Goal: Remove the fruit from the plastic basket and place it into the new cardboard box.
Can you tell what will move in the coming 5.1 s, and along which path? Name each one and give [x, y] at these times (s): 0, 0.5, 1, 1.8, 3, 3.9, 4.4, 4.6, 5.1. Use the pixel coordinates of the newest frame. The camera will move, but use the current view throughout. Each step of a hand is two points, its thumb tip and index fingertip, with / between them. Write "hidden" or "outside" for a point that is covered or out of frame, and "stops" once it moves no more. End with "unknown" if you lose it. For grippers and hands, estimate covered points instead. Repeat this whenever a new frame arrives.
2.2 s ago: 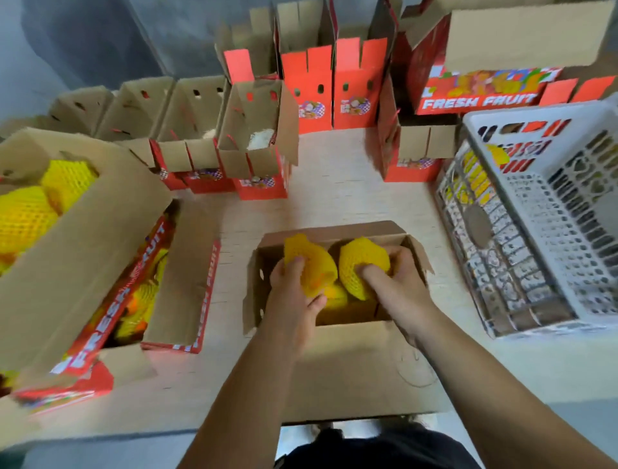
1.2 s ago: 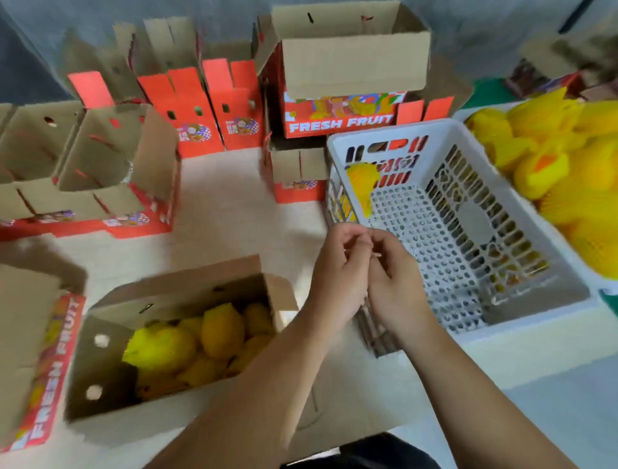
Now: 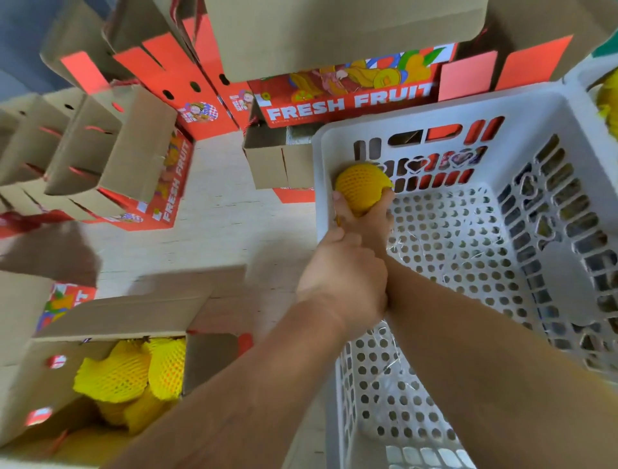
fruit in yellow foam net: [363, 188] [420, 182] [21, 375] [108, 391] [181, 359] hidden hidden hidden [162, 391]
fruit in yellow foam net: hidden [383, 245] [54, 408] outside [91, 394] hidden hidden hidden hidden
left hand: [379, 278]/[359, 291] [392, 256]/[372, 232] [50, 451]/[80, 366] outside [80, 419]/[120, 374] [61, 362]/[84, 332] [101, 409]/[113, 375] [85, 395]/[97, 377] [100, 417]/[123, 369]
right hand: [332, 195]/[374, 186] [386, 183]/[441, 168] [15, 382]/[67, 343] [105, 408]/[108, 353] [153, 374]/[152, 343] [161, 401]/[160, 350] [134, 380]/[170, 341] [123, 389]/[169, 343] [106, 422]/[122, 411]

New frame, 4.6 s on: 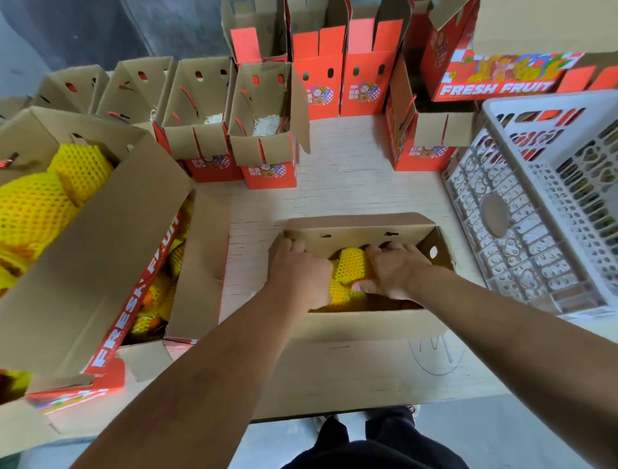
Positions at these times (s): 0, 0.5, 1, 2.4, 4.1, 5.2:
fruit in yellow foam net: hidden hidden hidden hidden outside [351, 231]
fruit in yellow foam net: hidden hidden hidden hidden outside [422, 223]
left hand: [322, 289]/[317, 280] [346, 301]/[346, 269] [350, 291]/[349, 268] outside outside [383, 217]/[358, 207]
right hand: [353, 283]/[370, 254] [354, 304]/[351, 302] [403, 298]/[387, 262] outside outside [431, 224]/[422, 199]

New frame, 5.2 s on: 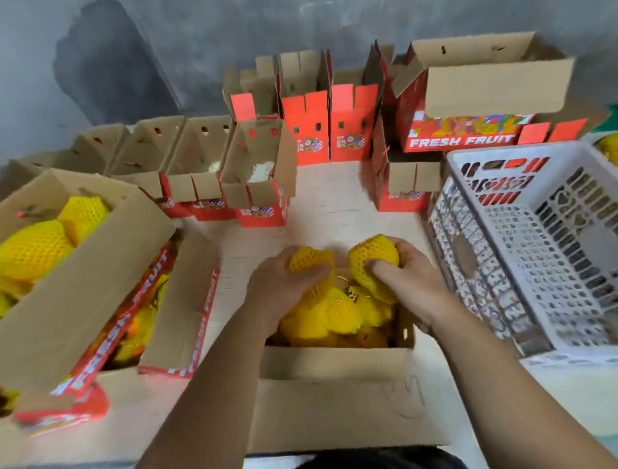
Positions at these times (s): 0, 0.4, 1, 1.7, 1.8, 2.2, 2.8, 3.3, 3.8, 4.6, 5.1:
fruit in yellow foam net: [311, 271] [293, 294] [284, 292] [291, 293] stops
fruit in yellow foam net: [374, 265] [365, 314] [365, 300] [365, 299] [365, 299] [365, 299] hidden hidden hidden hidden hidden
left hand: [330, 260]/[316, 249] [349, 329]/[346, 319] [312, 340]/[311, 316] [323, 307]/[327, 308] [338, 311]/[341, 310] [315, 307]/[321, 301] [480, 274]/[485, 267] outside outside outside outside
right hand: [370, 268]/[368, 244] [360, 342]/[355, 308] [323, 342]/[331, 313] [375, 316]/[374, 310] [379, 316]/[379, 303] [379, 321]/[371, 299] [478, 282]/[473, 268] outside outside outside outside

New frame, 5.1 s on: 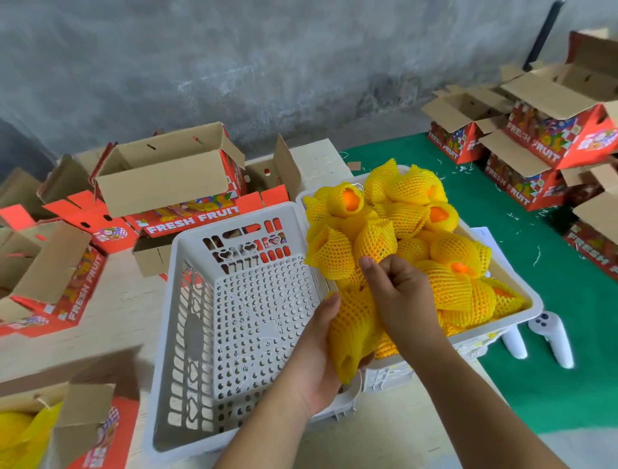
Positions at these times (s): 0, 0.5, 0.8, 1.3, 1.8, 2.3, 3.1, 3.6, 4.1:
fruit in yellow foam net: [354, 329] [318, 309] [293, 307] [238, 323] [85, 361] outside outside stops
fruit in yellow foam net: [330, 251] [330, 251] [330, 251] [319, 242] [142, 331] outside outside stops
fruit in yellow foam net: [375, 242] [375, 242] [375, 242] [375, 242] [375, 242] [375, 242] [375, 242] [375, 242] [348, 263]
left hand: [349, 294]/[365, 300] [298, 284]/[329, 284] [282, 289]/[309, 291] [222, 311]/[248, 308] [74, 344]/[115, 334] outside outside [224, 342]/[235, 332] [282, 317]/[285, 305]
right hand: [363, 260]/[381, 289] [310, 300]/[322, 284] [309, 266]/[326, 235] [314, 266]/[334, 223] [122, 350]/[149, 315] outside [9, 429]/outside [274, 327]/[280, 292] [330, 286]/[354, 250]

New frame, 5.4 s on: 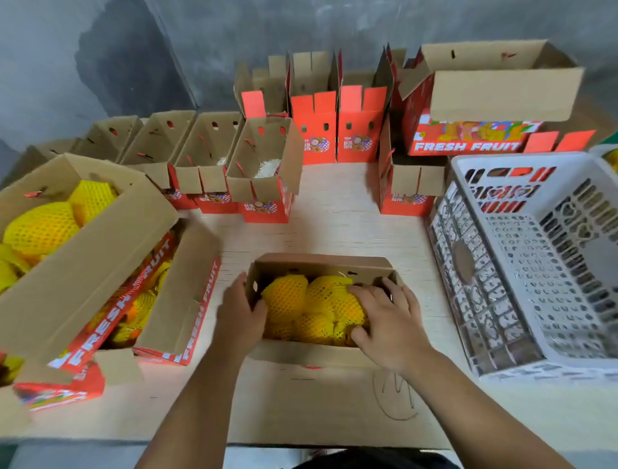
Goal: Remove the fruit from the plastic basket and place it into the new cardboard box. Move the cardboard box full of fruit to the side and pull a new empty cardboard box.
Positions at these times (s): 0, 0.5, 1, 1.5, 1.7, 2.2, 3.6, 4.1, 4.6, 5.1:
red cardboard fruit box: [326, 309] [327, 310] [235, 302] [211, 297] stops
red cardboard fruit box with shredded paper: [266, 169] [266, 169] [266, 169] [266, 169] [271, 168] [314, 181] [362, 318] [347, 304] stops
fruit in yellow foam net: [352, 306] [225, 250] stops
left hand: [263, 296]/[248, 271] [256, 281]/[254, 267] [204, 360]/[171, 338] [240, 269]/[244, 274] [236, 269]/[241, 290] [241, 270]/[243, 287] [380, 387]/[397, 306] [364, 287]/[367, 293] [357, 280]/[364, 276] [339, 253]/[349, 253]
right hand: [353, 329]/[348, 286] [377, 325]/[388, 306] [269, 275]/[303, 249] [275, 241]/[271, 249] [265, 215]/[264, 185] [341, 227]/[329, 217] [464, 336]/[448, 337] [385, 332]/[385, 318] [386, 332]/[384, 333] [423, 342]/[429, 353]

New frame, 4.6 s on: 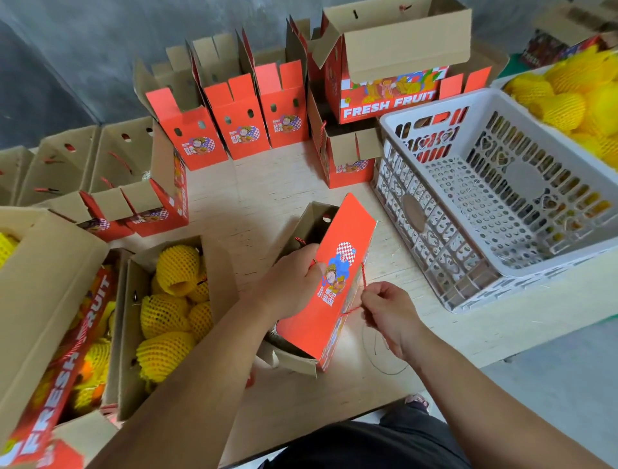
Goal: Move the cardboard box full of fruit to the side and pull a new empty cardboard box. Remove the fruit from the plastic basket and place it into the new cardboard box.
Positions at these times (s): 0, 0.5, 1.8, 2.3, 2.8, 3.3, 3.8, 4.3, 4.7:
red cardboard fruit box with shredded paper: [319, 285] [322, 285] [335, 278] [343, 281] [315, 277] stops
left hand: [324, 258]/[329, 252] [299, 236]/[308, 233] unknown
right hand: [363, 299]/[362, 300] [399, 296]/[406, 305] [394, 273]/[392, 251] [412, 276]/[410, 255] [442, 266]/[443, 281] [617, 158]/[612, 157] outside outside outside

